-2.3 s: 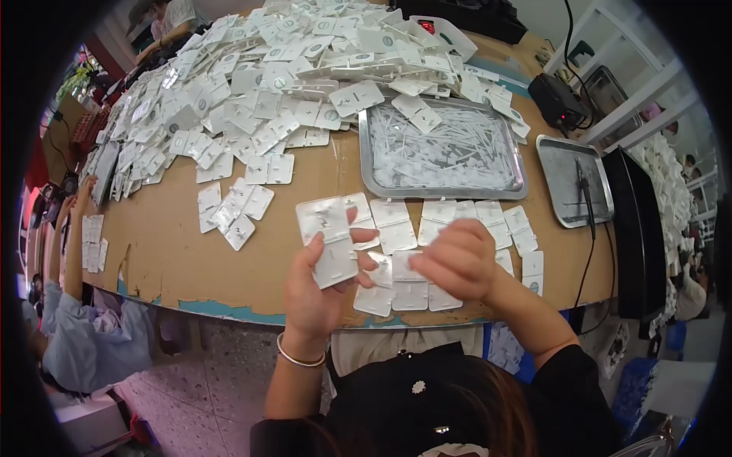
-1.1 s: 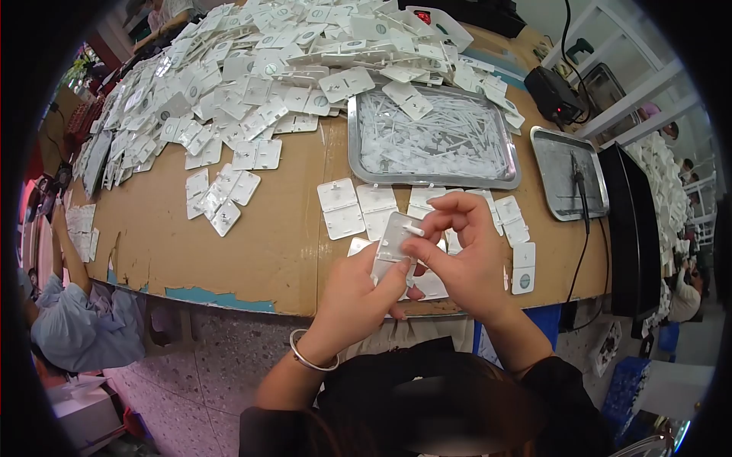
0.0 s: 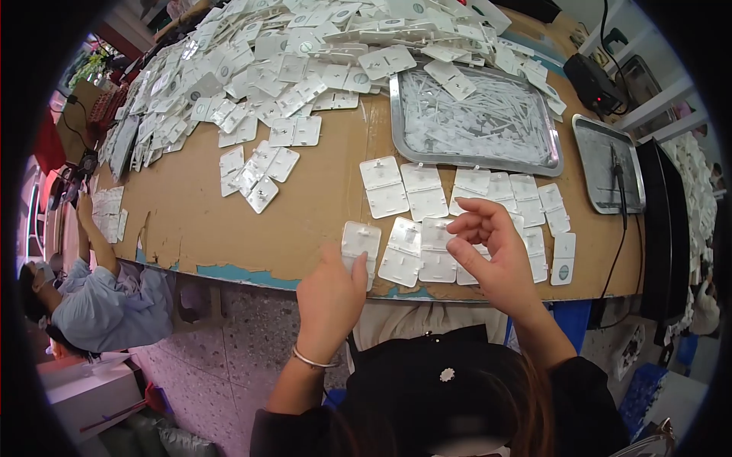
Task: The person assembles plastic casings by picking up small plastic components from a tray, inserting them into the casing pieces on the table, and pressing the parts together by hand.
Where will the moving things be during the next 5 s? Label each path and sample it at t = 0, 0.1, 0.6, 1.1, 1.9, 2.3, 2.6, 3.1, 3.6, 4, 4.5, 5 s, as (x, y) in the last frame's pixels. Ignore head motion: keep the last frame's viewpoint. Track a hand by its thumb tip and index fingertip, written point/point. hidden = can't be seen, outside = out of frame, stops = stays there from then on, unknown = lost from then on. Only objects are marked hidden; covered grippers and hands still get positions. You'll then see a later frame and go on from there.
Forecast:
white plastic casing: (359, 252) (363, 250) (380, 244) stops
white plastic casing: (281, 165) (281, 165) (280, 161) (283, 146) (468, 180) (474, 194) (473, 201) (376, 185) (426, 188) (463, 200) (409, 191) (423, 200)
left hand: (365, 260)/(340, 255) (372, 253)/(341, 255) (295, 172)/(261, 150) (273, 140)/(264, 143) (455, 206)/(441, 171) (447, 199)/(447, 184) (444, 201)/(444, 192) (365, 180)/(375, 183) (411, 180)/(434, 183) (439, 191)/(466, 195) (381, 181)/(411, 175) (390, 187)/(421, 181)
right hand: (453, 249)/(459, 205) (450, 255)/(454, 210) (478, 216)/(480, 187) (448, 130)/(451, 123) (482, 210)/(478, 194) (481, 209)/(488, 194) (458, 225)/(464, 207) (474, 128)/(476, 123) (491, 130)/(483, 120) (484, 205)/(481, 189) (530, 205)/(530, 196) (494, 269)/(502, 259)

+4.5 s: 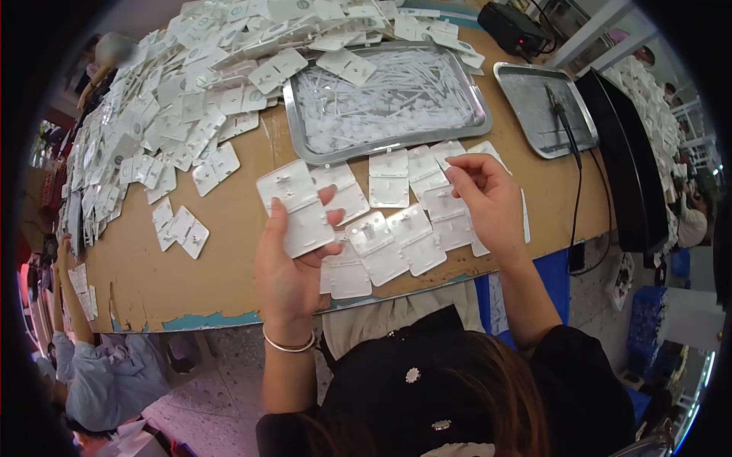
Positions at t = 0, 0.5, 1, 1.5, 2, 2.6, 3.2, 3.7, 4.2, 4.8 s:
white plastic casing: (295, 208) (307, 214) (352, 229) (388, 242) (389, 241) (385, 241) (427, 245) (472, 210) (523, 157) (516, 154)
left hand: (272, 204)/(306, 184) (280, 209)/(317, 188) (347, 225)/(373, 215) (399, 254)/(409, 242) (402, 256)/(410, 238) (392, 263)/(396, 249) (431, 257)/(441, 253) (434, 231)/(462, 274) (350, 239)/(379, 255) (198, 227)/(175, 224)
right hand: (452, 175)/(451, 164) (432, 252)/(439, 240) (439, 243)/(430, 231) (434, 252)/(419, 235) (406, 234)/(419, 213) (393, 232)/(413, 198) (445, 235)/(428, 187) (492, 208)/(477, 206) (534, 156)/(536, 163) (491, 122)/(496, 124)

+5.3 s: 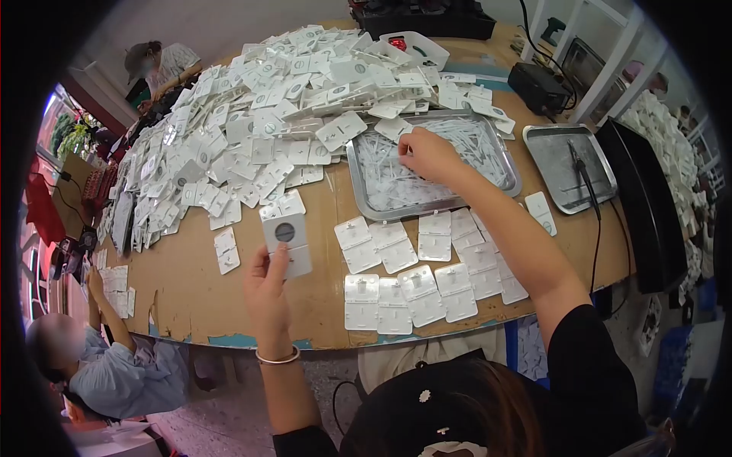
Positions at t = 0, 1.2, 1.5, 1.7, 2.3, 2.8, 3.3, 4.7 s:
white plastic casing: (287, 244) (422, 240) (420, 246) (402, 258) (348, 239) (340, 240) (331, 249) (397, 273)
left hand: (279, 249)/(282, 242) (411, 247)/(414, 238) (410, 255)/(410, 246) (396, 263)/(393, 252) (350, 255)/(336, 223) (343, 244)/(343, 232) (323, 247)/(328, 234) (410, 288)/(401, 278)
right hand: (405, 159)/(408, 153) (437, 248)/(445, 231) (426, 256)/(434, 252) (425, 260)/(427, 258) (429, 162)/(434, 159) (444, 159)/(444, 154) (418, 198)/(415, 191) (408, 263)/(428, 235)

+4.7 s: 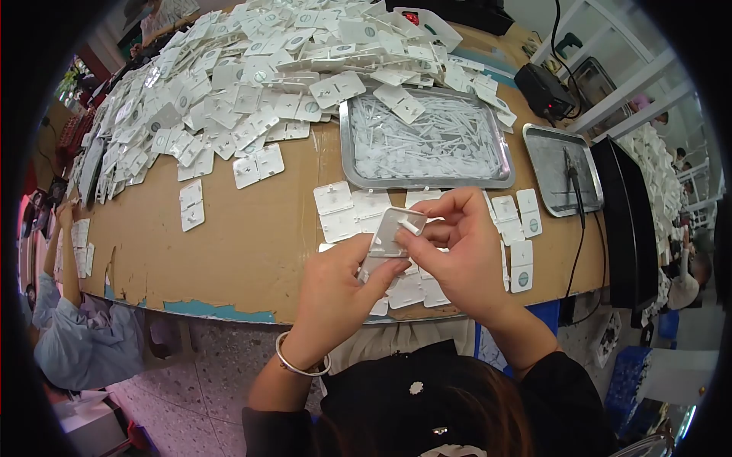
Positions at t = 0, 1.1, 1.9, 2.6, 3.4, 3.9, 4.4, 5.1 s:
white plastic casing: (392, 246) (302, 211) stops
white plastic casing: (269, 161) (260, 159) (351, 181) (396, 204) (408, 217) (417, 232) (419, 237) (424, 254)
thin white plastic pin: hidden hidden (393, 191) (402, 218) hidden hidden hidden hidden
left hand: (402, 265)/(391, 253) (268, 162)/(254, 151) (362, 191)/(359, 174) (402, 237)/(400, 211) (410, 238)/(410, 223) (407, 249)/(413, 233) (404, 252)/(411, 241) (409, 266)/(417, 259)
right hand: (405, 236)/(429, 209) (423, 189)/(428, 170) (417, 194)/(413, 180) (434, 230)/(421, 215) (440, 228)/(435, 212) (453, 245)/(449, 225) (451, 251)/(446, 234) (452, 271)/(451, 256)

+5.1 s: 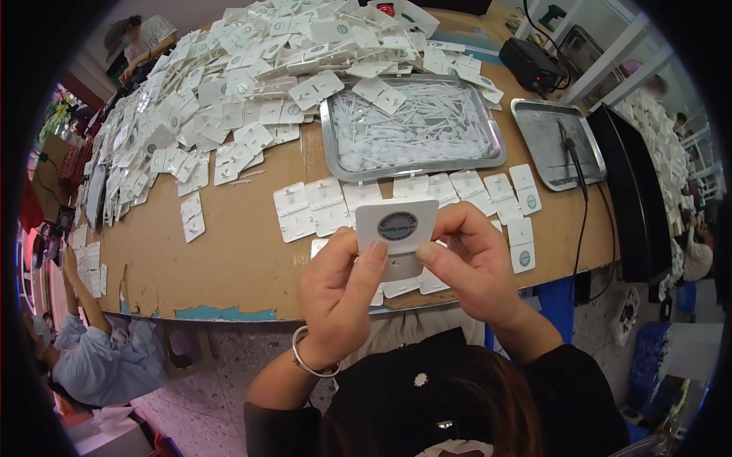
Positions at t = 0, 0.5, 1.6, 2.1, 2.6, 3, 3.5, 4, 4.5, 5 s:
white plastic casing: (397, 239) (406, 248) (343, 177) (346, 189) (355, 214) (360, 220) (335, 244) (277, 267) (294, 253) (294, 253)
white plastic casing: (192, 217) (192, 217) (192, 217) (192, 217) (192, 217) (192, 217) (192, 217) (192, 217) (177, 200) (311, 180)
left hand: (378, 252)/(387, 244) (394, 264)/(400, 247) (326, 204)/(342, 210) (344, 201)/(358, 204) (365, 221)/(374, 218) (373, 234)/(376, 225) (350, 258)/(347, 242) (291, 269)/(272, 252) (192, 200)/(176, 196) (306, 190)/(301, 176)
right hand: (424, 254)/(422, 238) (436, 260)/(432, 239) (419, 114)/(424, 112) (421, 147)/(417, 137) (403, 212)/(402, 204) (389, 213)/(396, 207) (364, 234)/(379, 198) (373, 241)/(373, 208) (411, 143)/(410, 132) (402, 122)/(404, 121)

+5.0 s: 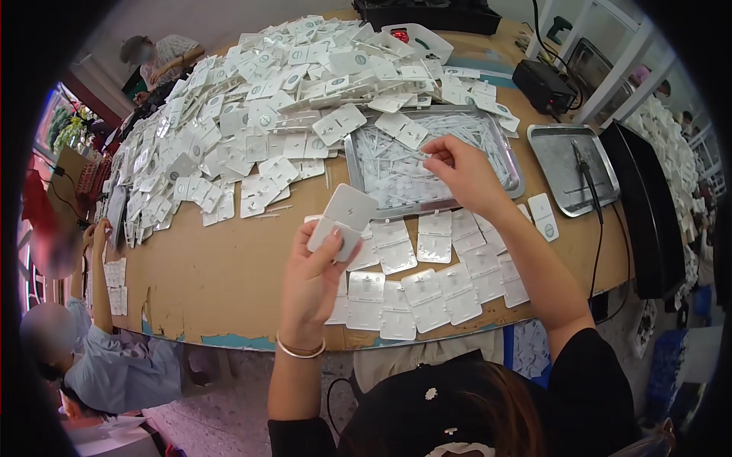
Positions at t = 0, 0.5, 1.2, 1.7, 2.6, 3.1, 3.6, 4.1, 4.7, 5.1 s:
white plastic casing: (342, 223) (411, 246) (417, 263) (368, 249) (395, 265) (406, 270) (396, 277) (271, 296) (298, 303) (298, 303)
white plastic casing: hidden hidden hidden hidden (278, 172) (278, 172) (278, 172) (278, 172) (274, 176) (300, 195)
left hand: (338, 233)/(331, 218) (405, 259)/(407, 237) (406, 270)/(412, 258) (343, 236)/(369, 242) (399, 261)/(424, 245) (420, 279)/(431, 271) (410, 293)/(404, 290) (274, 292)/(248, 270) (278, 180)/(270, 170) (290, 188)/(302, 190)
right hand: (427, 162)/(428, 160) (426, 261)/(422, 249) (422, 277)/(433, 265) (439, 169)/(439, 160) (475, 250)/(470, 248) (422, 275)/(426, 265) (401, 274)/(417, 239) (405, 279)/(404, 251) (432, 200)/(435, 181) (415, 155)/(416, 150)

